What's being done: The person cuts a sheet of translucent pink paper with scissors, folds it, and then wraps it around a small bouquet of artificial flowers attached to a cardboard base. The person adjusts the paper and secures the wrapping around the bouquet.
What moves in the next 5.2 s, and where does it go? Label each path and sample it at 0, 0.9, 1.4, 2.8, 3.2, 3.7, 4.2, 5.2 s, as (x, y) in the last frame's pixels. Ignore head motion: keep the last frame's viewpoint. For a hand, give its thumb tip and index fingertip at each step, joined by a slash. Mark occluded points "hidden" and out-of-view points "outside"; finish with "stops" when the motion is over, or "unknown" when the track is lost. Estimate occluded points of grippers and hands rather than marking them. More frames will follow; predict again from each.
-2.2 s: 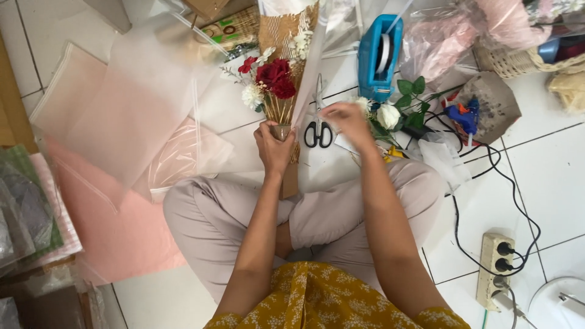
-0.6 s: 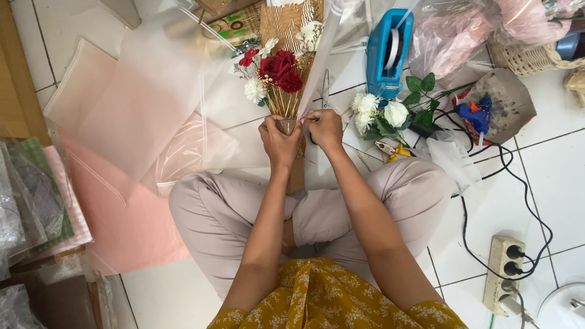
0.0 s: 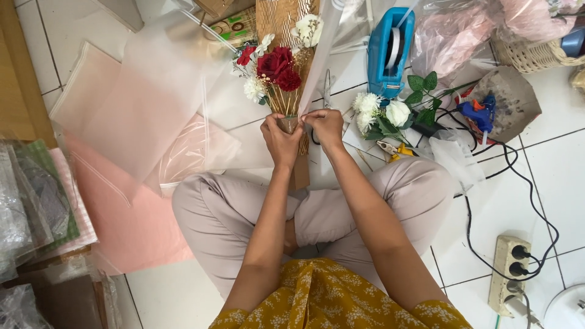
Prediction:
artificial flower bouquet on cardboard base: (282, 85) (277, 80) (277, 79) (272, 91) (273, 91) (271, 90) (266, 92) (283, 71)
folded translucent wrapping sheet: (318, 53) (309, 50) (312, 48) (232, 45) (224, 48) (216, 51) (204, 58) (365, 28)
left hand: (302, 123)/(282, 117) (297, 116)/(276, 116) (299, 118)/(277, 117) (288, 121)/(274, 115) (288, 120)/(274, 111) (282, 116)/(263, 102) (277, 115)/(256, 102) (271, 126)/(258, 111)
right hand: (302, 117)/(305, 113) (300, 115)/(299, 110) (305, 113)/(303, 110) (300, 111)/(301, 100) (300, 112)/(306, 111) (298, 112)/(295, 107) (294, 117)/(299, 107) (278, 128)/(295, 110)

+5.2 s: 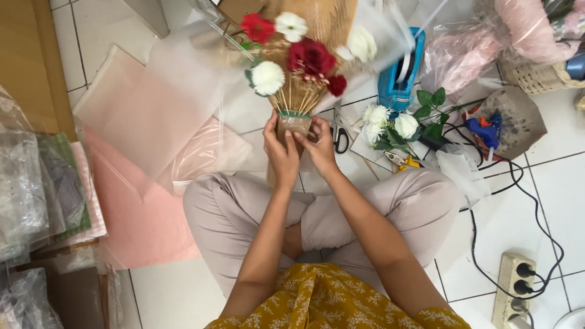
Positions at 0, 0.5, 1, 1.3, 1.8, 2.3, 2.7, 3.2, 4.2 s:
artificial flower bouquet on cardboard base: (300, 80) (287, 90) (285, 89) (286, 89) (285, 94) (281, 95) (284, 93) (292, 92) (306, 93)
folded translucent wrapping sheet: (379, 44) (353, 44) (346, 38) (350, 39) (340, 47) (335, 50) (340, 48) (337, 51) hidden
left hand: (286, 130)/(275, 116) (278, 133)/(266, 123) (279, 136)/(268, 122) (279, 135)/(267, 121) (281, 137)/(267, 126) (276, 137)/(258, 129) (281, 137)/(260, 133) (289, 135)/(269, 124) (297, 147)/(281, 123)
right hand: (292, 133)/(309, 118) (291, 141)/(303, 124) (291, 141)/(302, 124) (291, 140)/(302, 124) (290, 142)/(301, 127) (287, 143)/(301, 128) (287, 138)/(299, 127) (291, 136)/(297, 127) (405, 88)/(406, 89)

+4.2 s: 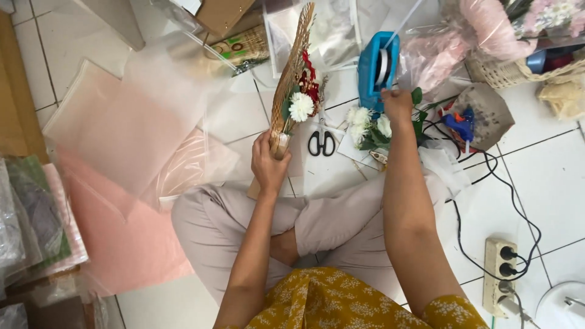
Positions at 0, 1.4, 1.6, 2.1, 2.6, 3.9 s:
artificial flower bouquet on cardboard base: (292, 99) (309, 105) (311, 105) (312, 103) (309, 102) (289, 92)
left hand: (287, 153)/(270, 130) (298, 154)/(268, 133) (299, 154)/(268, 132) (302, 155)/(274, 131) (299, 154)/(276, 130) (264, 135)/(256, 119)
right hand: (385, 90)/(386, 91) (283, 141)/(280, 138) (286, 137)/(286, 137) (292, 139)/(292, 139) (293, 138)/(295, 136) (279, 144)/(292, 129)

